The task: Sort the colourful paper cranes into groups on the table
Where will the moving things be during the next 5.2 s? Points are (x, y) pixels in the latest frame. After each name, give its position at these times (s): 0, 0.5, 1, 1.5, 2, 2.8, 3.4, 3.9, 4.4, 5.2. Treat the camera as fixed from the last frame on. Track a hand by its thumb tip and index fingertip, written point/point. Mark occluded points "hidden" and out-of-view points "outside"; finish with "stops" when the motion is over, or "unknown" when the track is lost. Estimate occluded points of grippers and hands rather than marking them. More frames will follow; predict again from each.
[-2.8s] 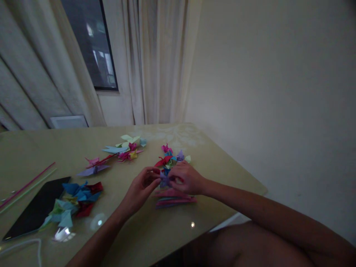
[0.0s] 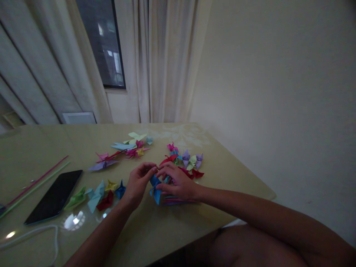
blue paper crane: (156, 187) (170, 155) (190, 152) stops
yellow paper crane: (111, 186) (111, 186) (129, 172) (141, 162) (162, 171) (165, 176) (164, 174) stops
dark red paper crane: (142, 176) (142, 176) (142, 176) (142, 176) (142, 177) (142, 177) (160, 171) (166, 177) (171, 179) (171, 179)
dark blue paper crane: (120, 191) (120, 191) (120, 191) (120, 191) (120, 191) (120, 191) (120, 191) (127, 202) (129, 204) (165, 177)
left hand: (158, 168)/(156, 166) (148, 165)/(148, 163) (127, 176)/(130, 172) (143, 167)/(141, 155) (158, 176)/(162, 162) (144, 172)/(144, 172) (155, 172)/(157, 171) (133, 198)/(134, 194) (136, 197)/(135, 198) (167, 158)/(169, 158)
right hand: (158, 186)/(157, 179) (174, 157)/(172, 157) (190, 147)/(190, 144) (175, 164)/(171, 160) (164, 169)/(163, 169) (171, 177)/(169, 178) (162, 180)/(160, 178) (170, 179)/(169, 179) (192, 160)/(191, 163) (193, 159)/(188, 156)

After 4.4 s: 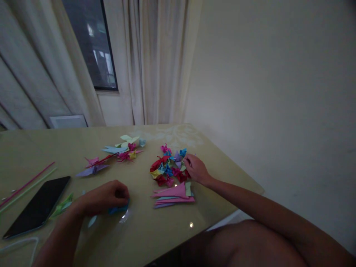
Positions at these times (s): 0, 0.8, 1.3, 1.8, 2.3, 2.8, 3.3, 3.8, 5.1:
small lavender paper crane: hidden hidden (191, 162) (186, 160) (185, 153) stops
dark blue paper crane: (119, 208) (154, 179) stops
light blue paper crane: (79, 208) (79, 208) (79, 208) (79, 208) (79, 208) (79, 208) (91, 190) (124, 175) (152, 173)
dark red paper crane: (93, 208) (93, 208) (93, 208) (93, 208) (93, 208) (93, 208) (99, 204) (126, 179) hidden
bright red paper crane: (159, 162) (163, 155) (159, 154) stops
left hand: (128, 201)/(127, 202) (160, 159)/(162, 160) (168, 161)/(169, 161) (163, 173)/(162, 163) (170, 179)/(169, 164) (160, 174)/(160, 164) (107, 192)/(102, 182) (132, 176)/(127, 166) (145, 179)/(145, 165)
right hand: (185, 160)/(184, 164) (186, 159)/(181, 157) (191, 158)/(193, 154) (186, 159)/(187, 155) (179, 174)/(180, 166) (175, 171)/(177, 165) (174, 168)/(175, 162) (171, 172)/(169, 168) (160, 167)/(160, 168)

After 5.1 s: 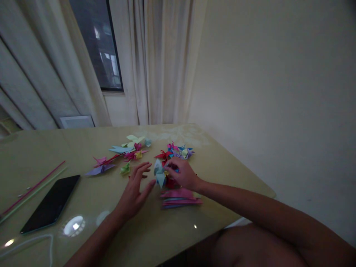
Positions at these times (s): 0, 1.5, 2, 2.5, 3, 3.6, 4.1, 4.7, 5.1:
light blue paper crane: (160, 174) (187, 153) (196, 156) stops
green paper crane: (126, 170) (131, 172) (134, 168) (159, 179) (195, 160) (192, 168) stops
large lavender paper crane: (99, 171) (99, 171) (99, 171) (99, 171) (109, 167) (120, 164) (158, 184) (205, 150) (202, 160)
red folded paper triangle: (111, 159) (111, 159) (111, 159) (111, 159) (111, 159) (128, 157) (129, 167) (139, 171) (141, 171)
light pink paper crane: (100, 161) (100, 161) (100, 161) (100, 161) (106, 162) (113, 162) (110, 163) stops
left hand: (151, 179)/(152, 165) (139, 171)/(138, 163) (132, 169)/(131, 169) (157, 178)/(158, 178) (115, 167)/(108, 160) (126, 164)/(114, 152) (156, 187)/(156, 165) (132, 171)/(131, 165) (134, 173)/(132, 173)
right hand: (166, 167)/(166, 168) (183, 159)/(183, 161) (191, 166)/(192, 168) (160, 183)/(158, 176) (197, 162)/(197, 164) (194, 165)/(194, 167) (160, 180)/(159, 177) (208, 145)/(207, 147) (203, 155)/(202, 156)

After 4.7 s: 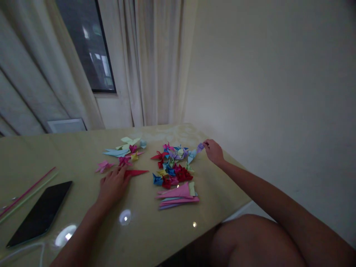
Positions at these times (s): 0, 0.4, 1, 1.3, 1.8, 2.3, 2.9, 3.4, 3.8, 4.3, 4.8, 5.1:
large lavender paper crane: (200, 148) (197, 159) stops
red folded paper triangle: (135, 173) (137, 173) (155, 176) (154, 176) (171, 181) (181, 183) (183, 186) (175, 189) stops
magenta paper crane: (124, 161) (124, 161) (124, 161) (124, 161) (124, 161) (124, 161) (124, 161) (124, 161) (125, 161) (145, 167) (165, 176) (163, 176)
left hand: (127, 174)/(127, 167) (130, 175)/(128, 176) (153, 177)/(151, 177) (153, 175)/(149, 176) (158, 181)/(157, 171) (161, 185)/(163, 187) (138, 171)/(137, 166) (127, 167)/(126, 164) (128, 171)/(127, 165) (144, 173)/(144, 171) (159, 184)/(161, 183) (160, 188)/(162, 187)
right hand: (203, 144)/(201, 146) (199, 153)/(197, 155) (163, 168)/(162, 168) (157, 178)/(158, 175) (167, 177)/(167, 177) (178, 180)/(177, 182) (181, 184)/(191, 186) (180, 190)/(182, 183) (180, 197)/(178, 190) (172, 187)/(170, 177) (165, 191)/(163, 185) (160, 192)/(163, 185)

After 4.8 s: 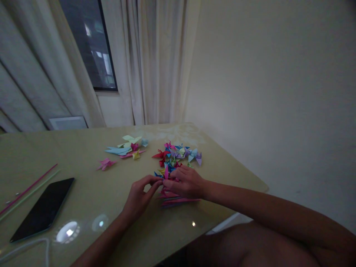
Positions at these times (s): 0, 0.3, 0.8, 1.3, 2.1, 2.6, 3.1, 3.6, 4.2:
magenta paper crane: (167, 174) (165, 174) (178, 155) (194, 156) stops
light pink paper crane: (106, 164) (106, 164) (106, 164) (109, 166) (157, 176) (161, 179) (159, 177) (178, 160) (202, 161)
left hand: (161, 182)/(163, 181) (162, 186)/(164, 186) (128, 163)/(129, 159) (111, 165)/(108, 164) (159, 184)/(158, 173) (159, 188)/(155, 170) (157, 180)/(154, 171) (136, 169)/(135, 165) (139, 154)/(135, 152)
right hand: (167, 190)/(165, 184) (163, 190)/(165, 184) (182, 158)/(180, 159) (196, 158)/(195, 158) (161, 179)/(160, 175) (160, 181)/(160, 174) (162, 178)/(162, 178) (180, 159)/(179, 160) (205, 161)/(203, 162)

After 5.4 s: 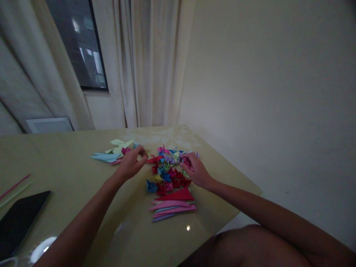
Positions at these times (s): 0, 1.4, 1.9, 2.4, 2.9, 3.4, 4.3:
small yellow paper crane: (145, 154) (181, 173) (176, 177) stops
magenta paper crane: (126, 151) (133, 147) (156, 156) (167, 165) (176, 160) (192, 146) (181, 149)
pink folded paper triangle: (116, 162) (116, 162) (116, 162) (116, 162) (130, 161) (132, 160) (130, 154)
left hand: (146, 157)/(145, 158) (131, 147)/(131, 148) (157, 154)/(156, 154) (167, 165)/(164, 167) (124, 164)/(128, 161) (128, 162)/(126, 163) (132, 149)/(131, 152)
right hand: (182, 163)/(180, 159) (187, 174)/(185, 175) (179, 169)/(176, 168) (171, 164)/(170, 154) (181, 157)/(178, 160) (195, 144)/(193, 145) (188, 145)/(185, 143)

